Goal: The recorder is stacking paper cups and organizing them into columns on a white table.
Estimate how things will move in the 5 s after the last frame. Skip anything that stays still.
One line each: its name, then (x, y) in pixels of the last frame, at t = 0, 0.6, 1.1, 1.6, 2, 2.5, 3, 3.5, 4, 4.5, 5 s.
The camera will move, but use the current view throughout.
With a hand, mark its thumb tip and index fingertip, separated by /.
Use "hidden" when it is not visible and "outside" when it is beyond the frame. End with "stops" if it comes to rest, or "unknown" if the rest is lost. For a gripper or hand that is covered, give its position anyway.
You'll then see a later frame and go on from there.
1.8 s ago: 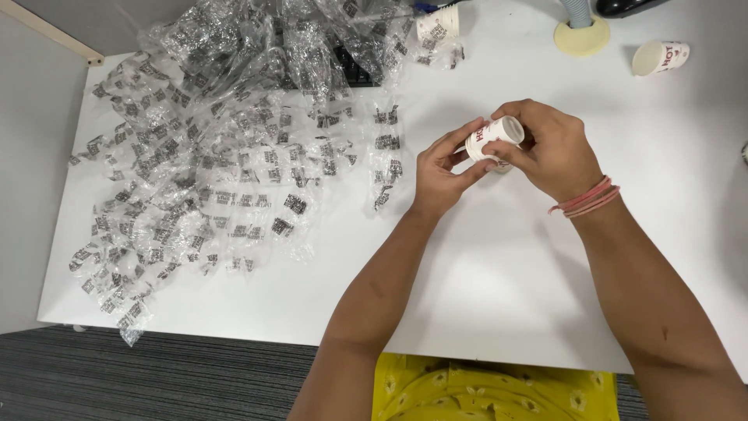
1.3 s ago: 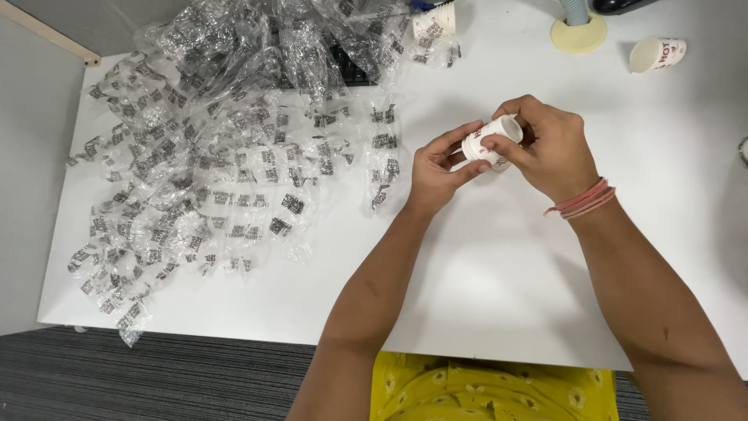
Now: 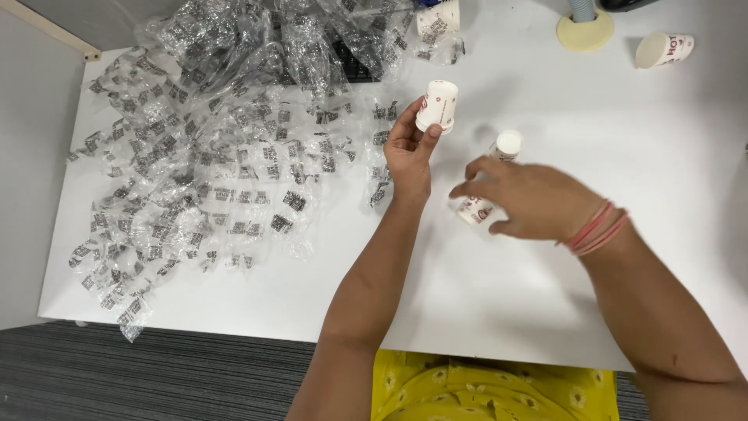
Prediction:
white printed paper cup: (473, 209) (518, 129) hidden hidden hidden hidden hidden hidden hidden hidden hidden
white printed paper cup: (438, 106) (442, 109) (483, 146) (511, 146) (514, 149) (504, 138) hidden hidden hidden hidden hidden
white printed paper cup: hidden hidden hidden (448, 118) (466, 126) (478, 137) (501, 143) stops
white printed paper cup: (665, 49) (665, 49) (665, 49) (665, 49) (665, 49) (665, 49) (665, 49) (665, 49) (569, 86) (481, 145) (464, 265)
left hand: (439, 126)/(425, 101) (442, 128)/(428, 102) (479, 163)/(468, 114) (451, 135)/(426, 100) (467, 147)/(430, 95) (474, 159)/(437, 96) (463, 143)/(436, 97) (464, 138)/(443, 100) (453, 134)/(446, 112) (440, 128)/(437, 111) (435, 124)/(437, 107)
right hand: (494, 231)/(457, 194) (504, 143)/(531, 116) (490, 174)/(482, 130) (515, 158)/(505, 125) (517, 171)/(505, 124) (503, 167)/(497, 111) (509, 152)/(493, 123) (642, 84)/(670, 32) (570, 109)/(567, 67) (530, 130)/(478, 135) (517, 254)/(451, 231)

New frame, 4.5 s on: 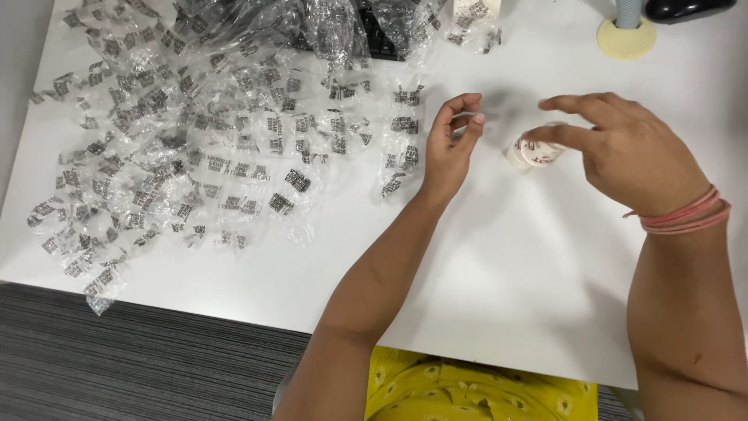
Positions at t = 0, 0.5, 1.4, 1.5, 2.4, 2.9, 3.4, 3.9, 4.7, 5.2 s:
white printed paper cup: (541, 146) (487, 267) (474, 244) (461, 250) (556, 137) (537, 136) stops
white printed paper cup: hidden hidden hidden hidden hidden hidden hidden hidden (476, 128) (494, 144)
short nest of white paper cups: (476, 9) hidden hidden hidden hidden hidden (486, 4) (615, 88) (595, 157) (534, 176)
left hand: (483, 119)/(480, 99) (476, 113)/(481, 95) (464, 110)/(476, 101) (464, 108)/(476, 101) (465, 111)/(480, 104) (462, 107)/(474, 100) (462, 109)/(472, 100) (480, 118)/(485, 110) (498, 148)/(495, 115) (514, 171)/(510, 126)
right hand: (591, 137)/(533, 134) (547, 264)/(479, 230) (485, 254)/(460, 223) (474, 263)/(449, 230) (548, 157)/(548, 114) (528, 97)/(533, 61) (488, 28)/outside (600, 110)/(622, 92) (592, 167)/(651, 147) (542, 190)/(582, 154)

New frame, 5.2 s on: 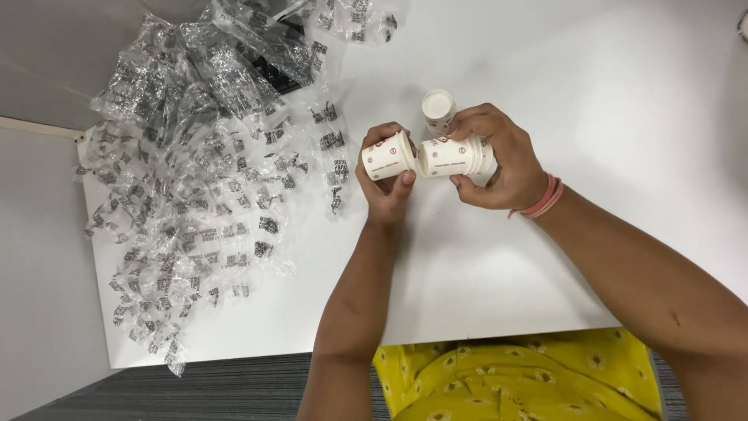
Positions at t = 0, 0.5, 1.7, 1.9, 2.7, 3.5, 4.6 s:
white printed paper cup: (388, 156) (415, 169) (403, 172) (397, 172) (376, 147) (458, 104) (467, 107)
short nest of white paper cups: (456, 157) (455, 160) (444, 169) (435, 171) (527, 64) (491, 95) (491, 90)
left hand: (416, 173)/(399, 129) (442, 190)/(426, 143) (416, 172)/(413, 160) (401, 169)/(403, 156) (361, 135)/(362, 126) (477, 128)/(446, 82) (482, 132)/(460, 84)
right hand: (453, 177)/(461, 133) (441, 187)/(441, 147) (432, 187)/(433, 155) (423, 188)/(424, 156) (513, 78)/(549, 45) (478, 108)/(468, 76) (519, 83)/(467, 84)

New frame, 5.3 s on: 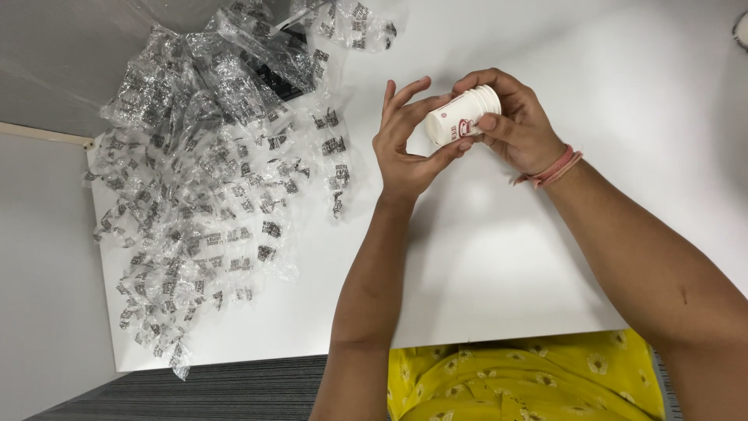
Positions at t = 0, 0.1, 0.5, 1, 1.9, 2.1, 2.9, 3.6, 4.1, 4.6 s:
white printed paper cup: (453, 120) (453, 123) (406, 110) (450, 118) (461, 112) (459, 123) (459, 123) (459, 123) hidden hidden
white printed paper cup: hidden hidden (502, 69) (499, 65) (522, 67) (514, 79) (482, 116) (423, 104) (457, 117) (460, 115)
short nest of white paper cups: (486, 102) (487, 103) (534, 64) (531, 66) (547, 68) (537, 71) (505, 98) (542, 54) (502, 71) (521, 58)
left hand: (475, 143)/(449, 103) (474, 144)/(448, 104) (428, 128)/(403, 95) (473, 139)/(446, 94) (471, 137)/(454, 96) (480, 147)/(444, 73) (502, 146)/(478, 85) (442, 129)/(411, 87) (478, 130)/(456, 93) (477, 133)/(462, 95)
right hand: (482, 115)/(464, 89) (483, 118)/(465, 89) (531, 69)/(512, 49) (540, 49)/(513, 43) (560, 43)/(523, 47) (542, 58)/(512, 49) (524, 110)/(487, 89) (576, 45)/(552, 52) (529, 59)/(506, 39) (526, 64)/(531, 36)

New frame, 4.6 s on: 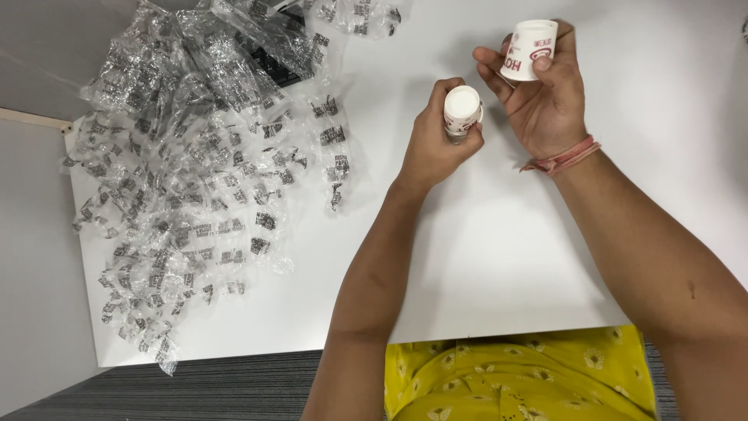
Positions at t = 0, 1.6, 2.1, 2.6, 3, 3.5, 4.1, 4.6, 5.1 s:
white printed paper cup: (462, 108) (452, 110) (451, 114) (409, 120) (362, 125) (359, 110) (353, 105) (357, 114) (363, 110)
plastic-wrapped column of cups: hidden outside outside outside (724, 168) outside outside outside outside
plastic-wrapped column of cups: hidden outside outside outside outside outside outside outside (697, 80)
left hand: (479, 126)/(465, 86) (478, 141)/(456, 79) (469, 141)/(449, 79) (427, 138)/(400, 96) (380, 133)/(352, 108) (375, 123)/(347, 99) (368, 118)/(340, 92) (378, 123)/(351, 99) (381, 121)/(354, 97)

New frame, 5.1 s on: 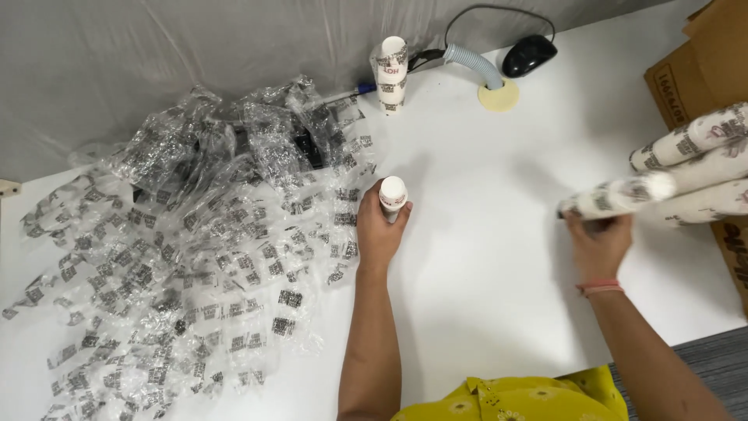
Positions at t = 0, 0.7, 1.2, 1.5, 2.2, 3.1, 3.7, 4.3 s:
plastic-wrapped column of cups: (617, 196) (426, 72) stops
plastic-wrapped column of cups: (699, 206) (699, 206) (699, 206) (664, 211) (456, 64) stops
plastic-wrapped column of cups: (709, 168) (709, 168) (709, 168) (709, 168) (709, 168) (683, 195) (490, 76) (481, 74)
right hand: (565, 211)/(599, 197) (426, 125)/(447, 94) (651, 217)/outside (608, 220)/(667, 208) (439, 101)/(453, 78) (620, 199)/(686, 195) (470, 110)/(490, 94) (484, 141)/(518, 106)

